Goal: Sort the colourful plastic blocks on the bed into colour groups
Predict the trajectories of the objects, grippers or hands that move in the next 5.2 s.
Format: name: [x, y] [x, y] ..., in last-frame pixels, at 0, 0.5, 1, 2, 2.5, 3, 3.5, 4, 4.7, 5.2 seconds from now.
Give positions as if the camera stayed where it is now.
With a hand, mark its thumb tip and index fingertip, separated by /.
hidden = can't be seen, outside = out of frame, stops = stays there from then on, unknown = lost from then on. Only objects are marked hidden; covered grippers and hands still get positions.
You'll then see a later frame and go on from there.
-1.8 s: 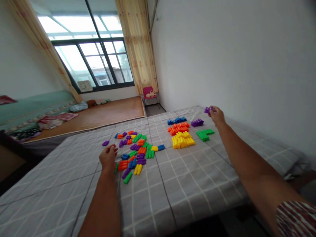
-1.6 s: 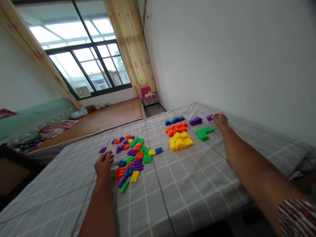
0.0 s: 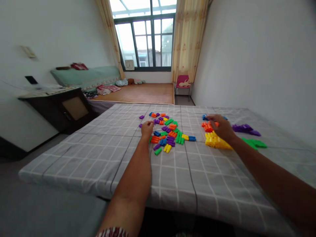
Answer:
purple block: [171, 139] [171, 139] hidden hidden [178, 136] [178, 137] [180, 138] [178, 141] [243, 111] [254, 129]
purple block: [171, 144] [171, 144] [171, 144] [169, 144] [177, 140] [177, 139] [177, 141] [175, 144] stops
left hand: [152, 124]/[154, 123] [154, 123]/[155, 122] [154, 123]/[156, 122] [162, 132]/[165, 130] stops
right hand: [212, 122]/[207, 117] [166, 132]/[163, 129] [174, 143]/[168, 140] [170, 150]/[166, 142] [176, 138]/[176, 131] [177, 144]/[176, 137] [182, 144]/[176, 137] [175, 148]/[171, 139] [239, 117]/[238, 111] [255, 132]/[252, 127]

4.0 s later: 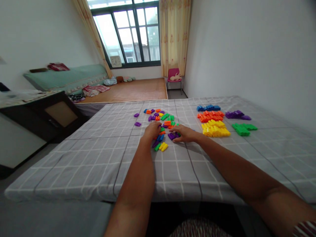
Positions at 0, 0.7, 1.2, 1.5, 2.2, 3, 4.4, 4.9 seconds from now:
purple block: [176, 134] [235, 98] [245, 114] [244, 115] [244, 115] [244, 115] hidden hidden
purple block: hidden hidden hidden hidden hidden [157, 127] [249, 115] [248, 116]
left hand: [160, 127]/[162, 126] [159, 126]/[162, 125] [159, 125]/[161, 124] [159, 126]/[161, 124] [160, 126]/[162, 125] [150, 124]/[153, 121] [153, 124]/[154, 124] [154, 124]/[155, 125]
right hand: [174, 141]/[169, 133] [232, 104]/[230, 98] [246, 117]/[243, 112] [246, 117]/[245, 111] [258, 109]/[254, 102] [162, 129]/[156, 128] [251, 114]/[250, 114] [254, 116]/[249, 115]

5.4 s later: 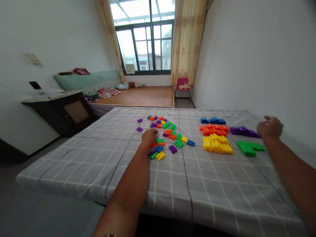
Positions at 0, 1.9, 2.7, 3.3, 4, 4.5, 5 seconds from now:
purple block: [154, 125] [260, 131] [255, 133] hidden hidden hidden hidden
purple block: [140, 120] [140, 120] [140, 120] [140, 120] [140, 120] [148, 127] [150, 127]
blue block: [149, 117] [149, 117] [149, 117] [149, 117] hidden hidden [155, 129]
left hand: [154, 134]/[158, 132] [146, 129]/[147, 125] [140, 128]/[139, 123] [145, 128]/[146, 124] [141, 129]/[140, 124] stops
right hand: [259, 120]/[257, 112] [263, 131]/[266, 132] [280, 132]/[276, 129] [159, 121]/[158, 118] [147, 120]/[153, 123] [145, 125]/[147, 126] [157, 132]/[155, 129]

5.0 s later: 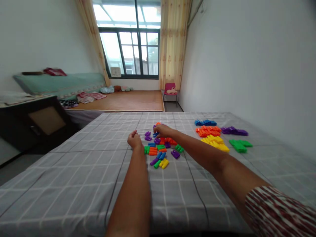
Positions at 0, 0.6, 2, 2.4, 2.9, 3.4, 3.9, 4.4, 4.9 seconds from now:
blue block: [156, 134] [206, 117] [205, 121] hidden hidden hidden hidden hidden hidden
green block: hidden hidden [170, 126] [237, 123] [255, 138] [249, 142] [253, 143] [260, 145] hidden
green block: [179, 149] [179, 149] [179, 149] [179, 149] [179, 149] [179, 149] [179, 149] [178, 146] [229, 123]
left hand: [138, 135]/[137, 131] [140, 134]/[140, 130] [139, 129]/[138, 128] [143, 135]/[144, 131] [142, 135]/[143, 131] [144, 135]/[144, 132] [166, 138]/[168, 135] [164, 140]/[166, 140] [163, 139]/[165, 140]
right hand: [157, 138]/[154, 135] [205, 118]/[207, 118] [171, 129]/[169, 124] [235, 126]/[235, 121] [253, 140]/[251, 135] [254, 144]/[246, 139] [254, 131]/[249, 125] [180, 151]/[175, 149] [230, 125]/[231, 120]

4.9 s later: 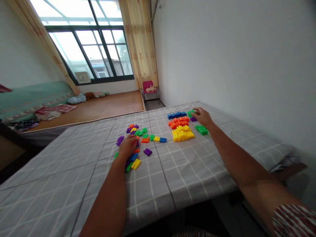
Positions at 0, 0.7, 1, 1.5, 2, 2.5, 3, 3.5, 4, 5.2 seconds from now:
green block: [191, 113] [207, 124] [208, 125] [208, 125] [208, 125] hidden hidden hidden hidden hidden
green block: [140, 134] [140, 134] [140, 134] [140, 134] [140, 134] [160, 124] [209, 118] [203, 124] hidden hidden
green block: hidden hidden hidden hidden hidden [137, 134] [137, 134] [137, 134] [137, 134] [164, 119]
left hand: [136, 142]/[139, 142] [136, 142]/[139, 141] [135, 142]/[138, 141] [130, 141]/[132, 136] [130, 142]/[133, 138] [131, 142]/[133, 138] [130, 141]/[132, 138] [131, 141]/[133, 138] [127, 140]/[130, 138] [126, 140]/[129, 138]
right hand: [192, 114]/[193, 110] [210, 121]/[210, 122] [212, 120]/[211, 120] [187, 120]/[183, 117] [144, 135]/[139, 135] [161, 125]/[161, 122] [208, 117]/[209, 116] [203, 123]/[205, 123] [197, 118]/[197, 120] [164, 123]/[164, 118]

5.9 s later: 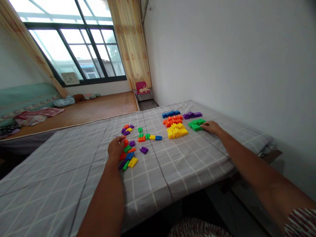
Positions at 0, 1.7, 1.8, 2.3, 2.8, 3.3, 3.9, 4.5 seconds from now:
green block: [140, 130] [205, 124] [206, 125] [203, 127] [199, 130] [199, 130] [199, 130] hidden
green block: [141, 135] [141, 135] [141, 135] [141, 135] [140, 136] [132, 133] [125, 136] [128, 137]
green block: [147, 136] [147, 136] [147, 136] [147, 136] [147, 136] [147, 136] [147, 138] [169, 120]
left hand: [122, 141]/[125, 138] [122, 141]/[125, 138] [122, 141]/[125, 138] [122, 141]/[125, 137] [130, 141]/[134, 138] [131, 135]/[132, 135] [125, 138]/[125, 134] [126, 138]/[126, 135]
right hand: [200, 126]/[202, 128] [205, 123]/[207, 124] [206, 125]/[208, 126] [195, 119]/[194, 117] [140, 139]/[139, 135] [134, 139]/[133, 132] [148, 137]/[145, 136] [170, 121]/[172, 120]

